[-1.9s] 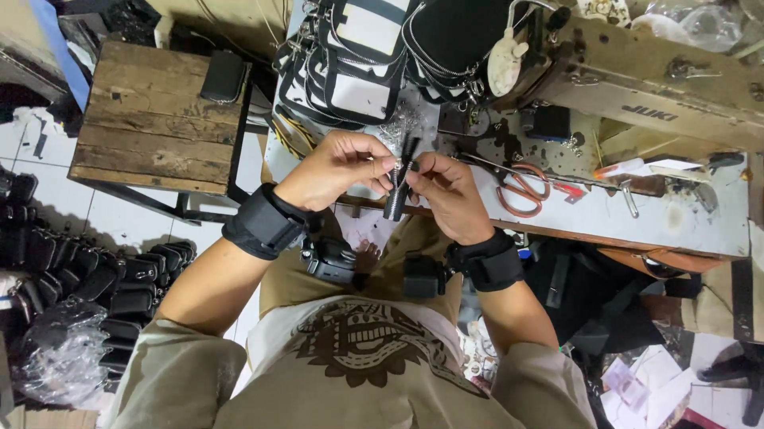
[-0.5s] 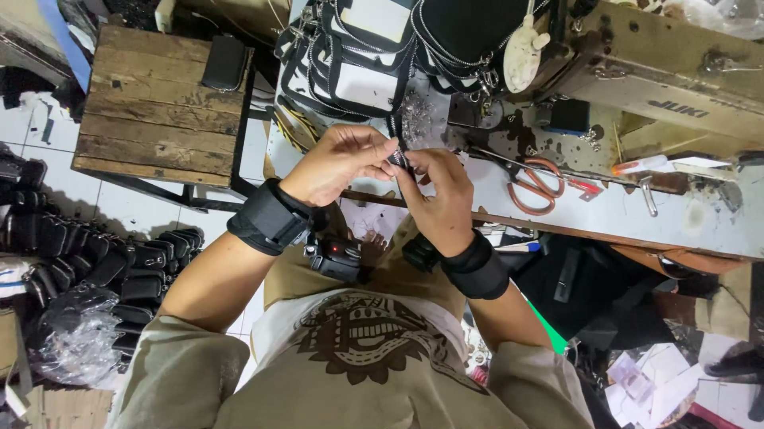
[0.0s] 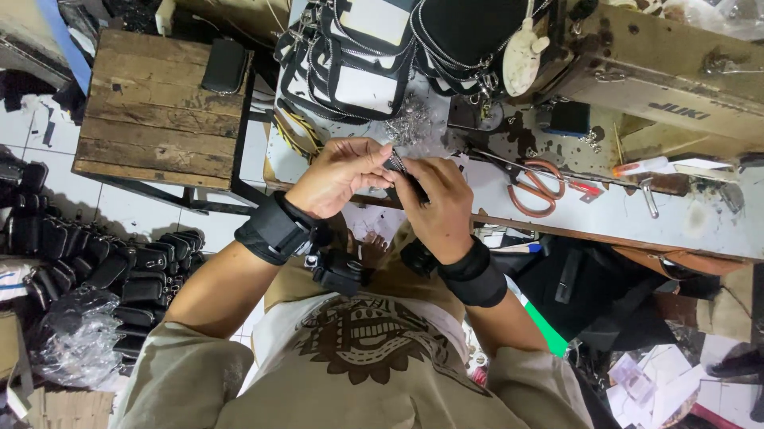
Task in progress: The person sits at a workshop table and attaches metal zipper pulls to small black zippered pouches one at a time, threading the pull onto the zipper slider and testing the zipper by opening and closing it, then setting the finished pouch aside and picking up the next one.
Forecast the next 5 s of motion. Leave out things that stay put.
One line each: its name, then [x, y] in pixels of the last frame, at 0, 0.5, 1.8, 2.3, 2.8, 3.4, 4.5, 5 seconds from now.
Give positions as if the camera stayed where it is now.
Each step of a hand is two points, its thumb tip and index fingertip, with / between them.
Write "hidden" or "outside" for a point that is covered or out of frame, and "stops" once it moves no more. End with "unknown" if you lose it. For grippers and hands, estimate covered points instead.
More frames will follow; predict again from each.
small black zippered pouch: [405, 175] [398, 176] [400, 178] [400, 178] [400, 177] [399, 179] [392, 173] [393, 187]
right hand: [394, 173]/[404, 162] [394, 172]/[402, 159] [391, 176]/[400, 162] [390, 176]/[400, 162] [392, 174]/[402, 161] [392, 175]/[399, 160] [393, 170]/[403, 159] [495, 169]/[493, 161]

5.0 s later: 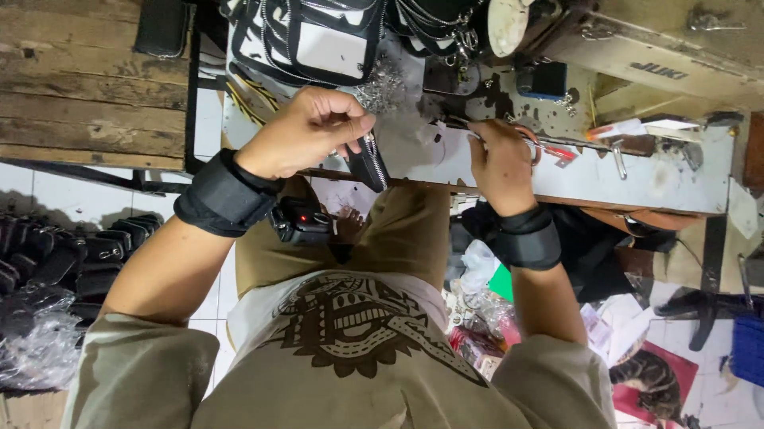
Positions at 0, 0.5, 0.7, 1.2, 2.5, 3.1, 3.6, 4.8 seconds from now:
small black zippered pouch: [366, 158] [353, 156] [349, 154] [356, 159] [370, 154] [360, 144] [372, 141] [375, 163]
long red-handled screwdriver: [513, 138] [507, 142] [509, 137] [451, 156] [474, 169] [501, 129] stops
left hand: [374, 126]/[368, 138] [360, 119]/[349, 132] [351, 113]/[347, 125] [361, 121]/[357, 133] [384, 188]/[378, 133] [360, 181]/[366, 125] [363, 180]/[375, 121] [372, 192]/[386, 132]
right hand: [471, 135]/[469, 128] [511, 136]/[490, 126] [502, 146]/[493, 118] [432, 136]/[401, 134] [378, 150]/[406, 164] [454, 126]/[449, 131] [429, 118]/[429, 112] [399, 149]/[396, 144]

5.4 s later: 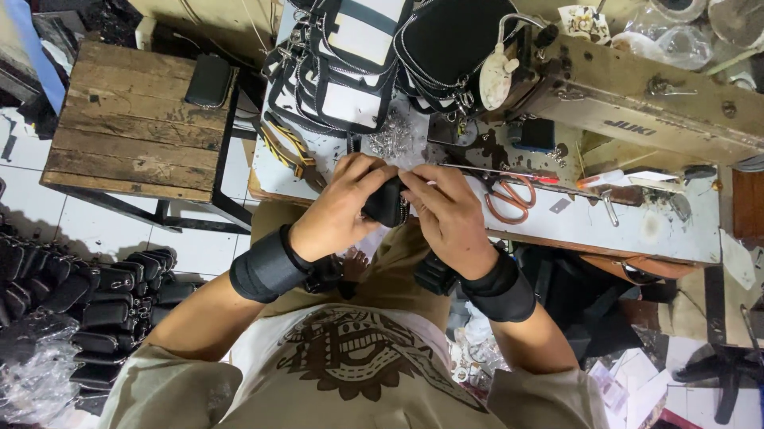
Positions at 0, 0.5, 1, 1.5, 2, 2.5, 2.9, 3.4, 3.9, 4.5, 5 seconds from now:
small black zippered pouch: [387, 200] [381, 198] [384, 199] [384, 204] [387, 204] [384, 197] [389, 197] [396, 184] [405, 179] [385, 177] [379, 177]
left hand: [376, 225]/[397, 172] [369, 214]/[393, 167] [373, 218]/[397, 165] [379, 223]/[400, 175] [381, 227]/[403, 172] [378, 219]/[400, 160] [377, 221]/[405, 165] [376, 215]/[399, 156] [404, 226]/[384, 127] [395, 230]/[388, 160] [387, 229]/[385, 158]
right hand: [406, 191]/[400, 177] [403, 193]/[398, 181] [399, 190]/[401, 185] [401, 198]/[396, 194] [411, 194]/[411, 188] [410, 196]/[406, 194] [422, 197]/[406, 190] [403, 192]/[418, 174] [441, 173]/[439, 153] [470, 177]/[468, 171] [488, 175]/[483, 168]

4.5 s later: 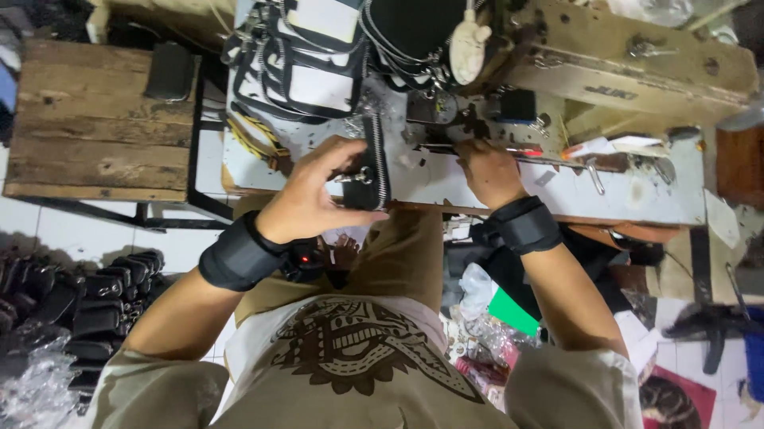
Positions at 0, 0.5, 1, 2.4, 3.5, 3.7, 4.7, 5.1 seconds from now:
small black zippered pouch: [366, 167] [360, 168] [368, 171] [372, 198] [366, 198] [364, 200] [354, 194] [354, 195]
long red-handled screwdriver: [483, 149] [490, 148] hidden [453, 200] hidden hidden [493, 201] [512, 210]
left hand: [381, 221]/[368, 149] [373, 221]/[366, 147] [376, 209]/[373, 145] [369, 217]/[385, 169] [364, 219]/[379, 166] [364, 222]/[376, 169] [352, 218]/[370, 154] [351, 221]/[373, 164]
right hand: [459, 159]/[457, 153] [478, 156]/[472, 149] [441, 164]/[448, 152] [400, 174]/[406, 167] [396, 186]/[390, 167] [390, 193]/[378, 173] [439, 175]/[444, 184] [424, 179]/[435, 185]

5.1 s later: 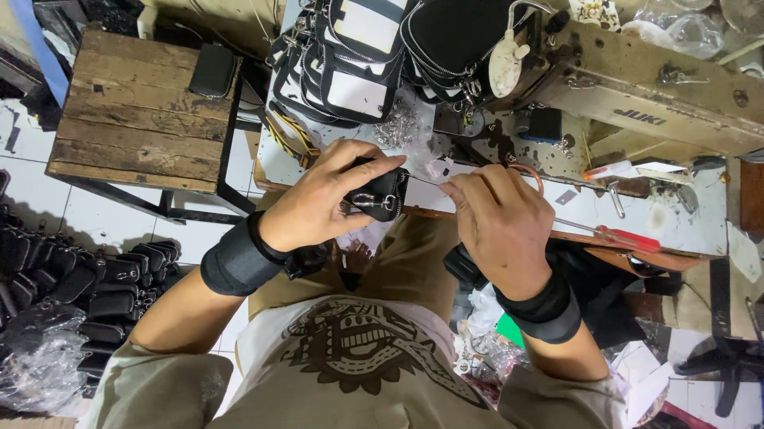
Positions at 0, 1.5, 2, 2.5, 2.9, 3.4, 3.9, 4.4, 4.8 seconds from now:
small black zippered pouch: [377, 191] [188, 137] [156, 118] [159, 101] [167, 106] [159, 92] [181, 61] [187, 54] [188, 50]
long red-handled screwdriver: [537, 213] [509, 172] [501, 170] [503, 169] [502, 168] [495, 166] [490, 163] [487, 163] [494, 149]
left hand: [372, 217]/[400, 162] [211, 112]/[146, 111] [121, 74]/[125, 102] [120, 90]/[101, 110] [162, 59]/[149, 69] [173, 88]/[136, 65] [196, 80]/[152, 59] [199, 77]/[169, 47] [254, 30]/outside
right hand: [448, 180]/[458, 187] [491, 176]/[475, 170] [496, 190]/[478, 177] [491, 186]/[481, 180] [483, 188]/[483, 182] [478, 187]/[478, 177] [472, 187]/[474, 178] [467, 189]/[471, 177] [465, 184]/[466, 166]

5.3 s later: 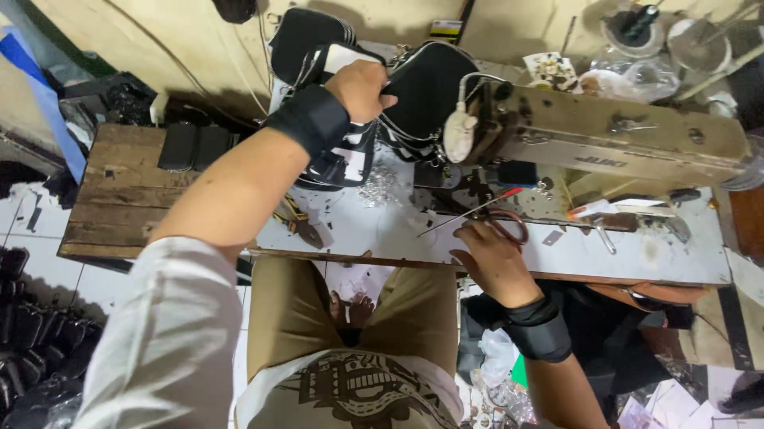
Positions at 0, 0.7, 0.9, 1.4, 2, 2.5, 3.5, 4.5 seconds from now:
black pouch with open silver zipper: [427, 86] [390, 68] [400, 147] [397, 234] [383, 245] [404, 225] [384, 239] [371, 235]
left hand: [395, 100]/[371, 95] [331, 57]/[335, 60] [332, 139]/[339, 142] [369, 225]/[369, 214] [360, 222]/[361, 221] [366, 253]/[366, 252] [350, 288]/[361, 177] [388, 304]/[390, 197]
right hand: [454, 252]/[455, 235] [437, 242]/[445, 214] [380, 233]/[435, 168] [356, 236]/[369, 209] [373, 250]/[376, 226] [405, 222]/[414, 201] [382, 249]/[389, 202] [360, 251]/[378, 193]

